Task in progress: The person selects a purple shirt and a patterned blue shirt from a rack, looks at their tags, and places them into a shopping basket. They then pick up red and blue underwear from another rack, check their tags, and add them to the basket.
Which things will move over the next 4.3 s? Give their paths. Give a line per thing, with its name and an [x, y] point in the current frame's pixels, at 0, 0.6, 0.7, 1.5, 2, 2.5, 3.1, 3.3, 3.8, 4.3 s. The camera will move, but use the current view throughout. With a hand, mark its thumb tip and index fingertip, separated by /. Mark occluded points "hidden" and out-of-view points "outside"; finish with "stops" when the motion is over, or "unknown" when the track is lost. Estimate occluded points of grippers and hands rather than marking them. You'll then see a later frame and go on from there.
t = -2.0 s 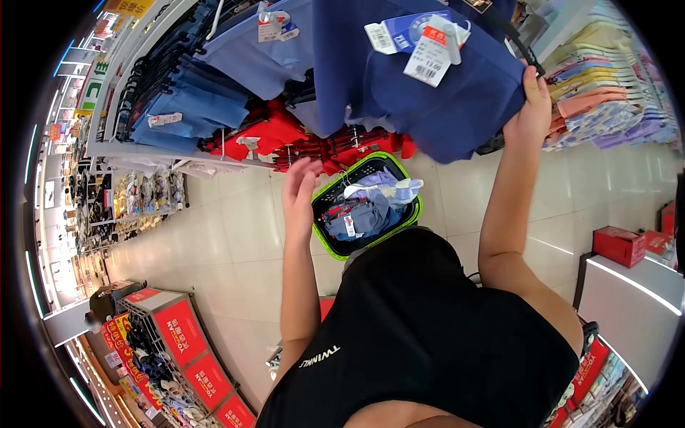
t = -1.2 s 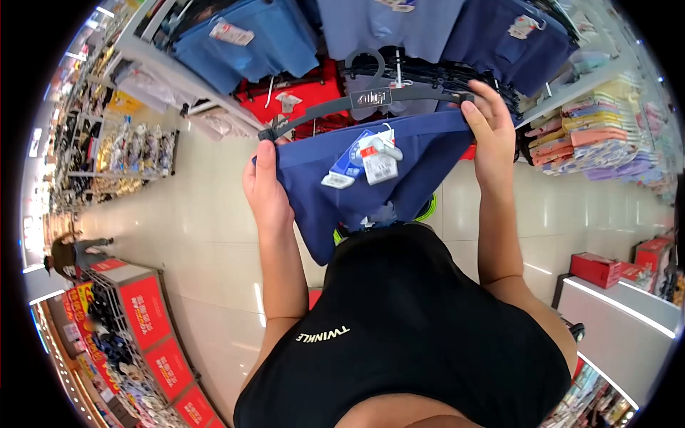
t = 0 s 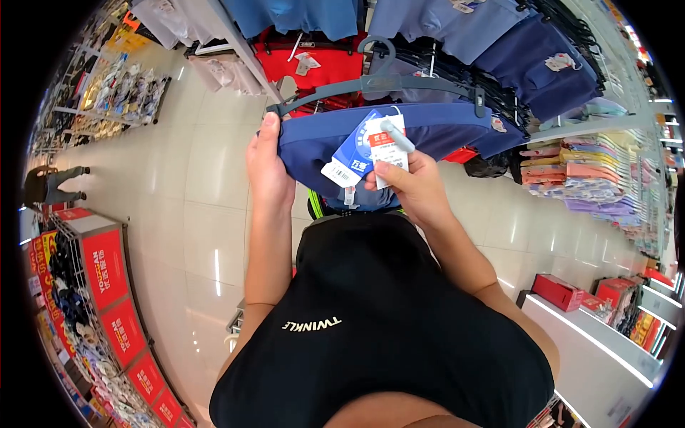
navy blue underwear on a black hanger: [375, 139] [401, 145] [401, 144] [387, 130] [391, 128] [402, 119] [393, 120] [386, 120] [397, 132] [398, 128]
left hand: [264, 118]/[289, 120] [286, 128]/[312, 131] [285, 130]/[312, 133] [276, 117]/[303, 123] [283, 103]/[308, 104] [294, 90]/[321, 93] [288, 94]/[315, 101] [284, 99]/[309, 100] [294, 92]/[318, 104] [294, 88]/[318, 101]
right hand: [379, 165]/[373, 157] [435, 174]/[424, 171] [435, 174]/[423, 167] [406, 163]/[404, 126] [415, 155]/[412, 125] [420, 164]/[413, 132] [422, 164]/[407, 144] [452, 142]/[418, 134] [481, 131]/[414, 124] [450, 160]/[406, 134]

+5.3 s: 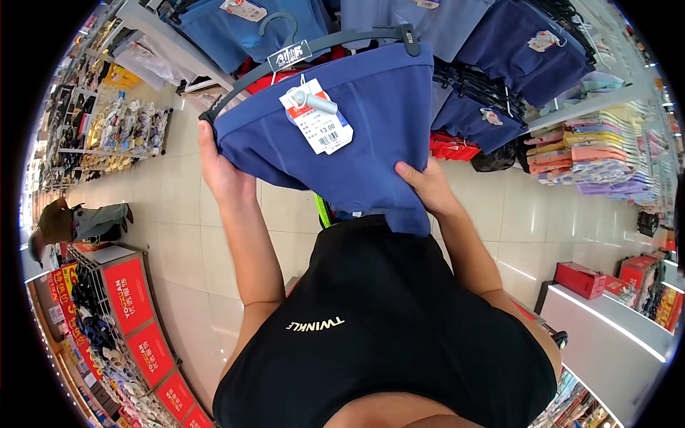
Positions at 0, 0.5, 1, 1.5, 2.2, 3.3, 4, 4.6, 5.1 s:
navy blue underwear on a black hanger: [342, 126] [342, 133] [374, 159] [381, 209] [367, 202] stops
black shopping basket with green handles: [353, 212] [353, 212] [353, 212] [353, 212] [353, 212] [353, 212] [353, 212] [364, 191] [363, 191]
left hand: [201, 126]/[226, 106] [207, 135]/[230, 116] [290, 152]/[307, 153] [335, 204]/[339, 210] [314, 231]/[312, 235] [323, 246]/[322, 247] [358, 257]/[357, 259] [328, 212]/[320, 214] [328, 207]/[320, 211]
right hand: [395, 169]/[390, 155] [411, 160]/[405, 160] [455, 151]/[465, 124] [419, 201]/[423, 190] [425, 207]/[430, 208] [405, 207]/[405, 209] [444, 233]/[441, 233] [487, 277]/[489, 279] [491, 279]/[492, 283]

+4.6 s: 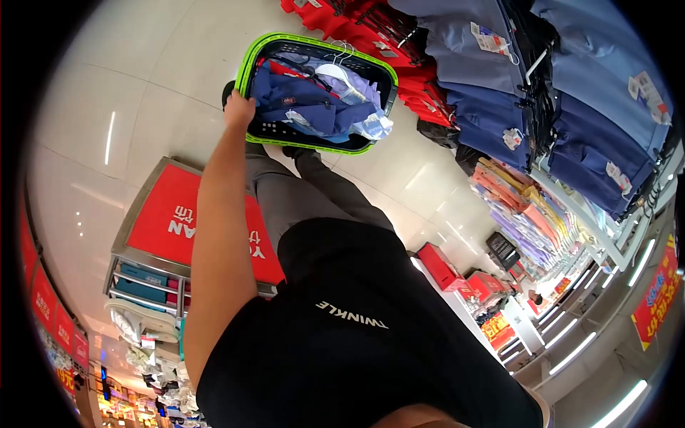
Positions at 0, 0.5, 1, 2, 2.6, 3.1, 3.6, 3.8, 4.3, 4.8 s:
black shopping basket with green handles: [316, 94] [314, 93] [315, 93] [305, 89] [305, 83] [305, 83] [309, 85] [310, 81] [317, 86] [319, 82]
right hand: [408, 275]/[407, 275] [409, 277]/[406, 279] [403, 250]/[400, 251] [338, 50]/[349, 53] [330, 44]/[340, 44] [339, 45]/[348, 48] [347, 58]/[355, 52] [342, 86]/[346, 84] [353, 53]/[364, 40] [330, 65]/[332, 63]

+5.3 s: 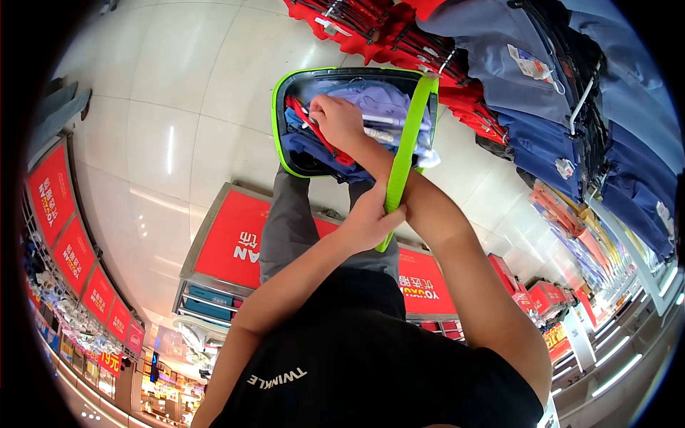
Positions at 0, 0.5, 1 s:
black shopping basket with green handles: [355, 125] [336, 137] [365, 206]
purple and patterned blue shirts on white hangers: [380, 116] [362, 94] [362, 94]
left hand: [399, 208]/[397, 184] [402, 209]/[396, 187] [457, 240]/[448, 211]
right hand: [315, 113]/[318, 109] [390, 128]/[390, 119] [521, 218]/[543, 194]

